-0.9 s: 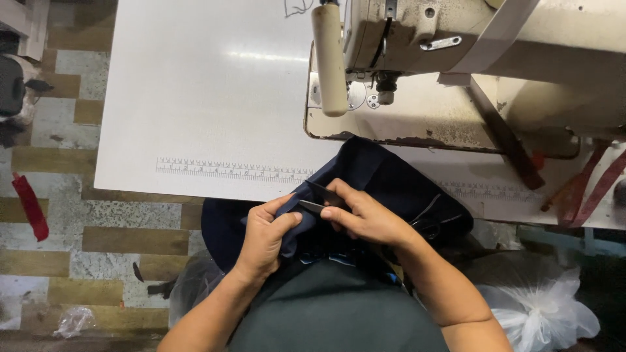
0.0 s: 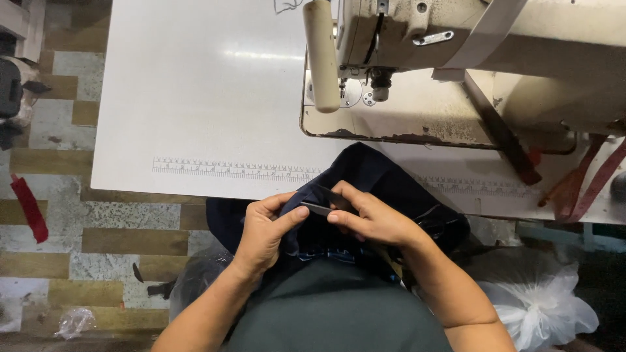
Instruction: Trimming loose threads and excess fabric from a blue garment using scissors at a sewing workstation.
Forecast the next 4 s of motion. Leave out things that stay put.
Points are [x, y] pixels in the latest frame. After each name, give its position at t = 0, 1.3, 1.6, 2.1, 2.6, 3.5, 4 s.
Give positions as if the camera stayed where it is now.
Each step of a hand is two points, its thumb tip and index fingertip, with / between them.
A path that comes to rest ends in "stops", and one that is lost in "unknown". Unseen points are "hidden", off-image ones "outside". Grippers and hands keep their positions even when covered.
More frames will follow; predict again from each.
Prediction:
dark blue garment: [337, 203] [321, 216] [315, 218] [317, 222] [315, 223] [320, 231] [319, 235]
black-bladed scissors: [350, 215] [355, 213] [359, 218] [356, 221] [360, 221] [359, 228] [361, 232]
left hand: [314, 208]/[310, 193] [310, 225]/[314, 206] [306, 205]/[311, 201] [316, 214]/[316, 199] [310, 219]/[314, 202] [327, 222]/[325, 217] [316, 229]/[326, 210]
right hand: [329, 216]/[331, 210] [338, 203]/[336, 199] [341, 210]/[338, 206] [335, 218]/[335, 212] [343, 213]/[340, 209] [340, 224]/[339, 218] [345, 224]/[348, 222]

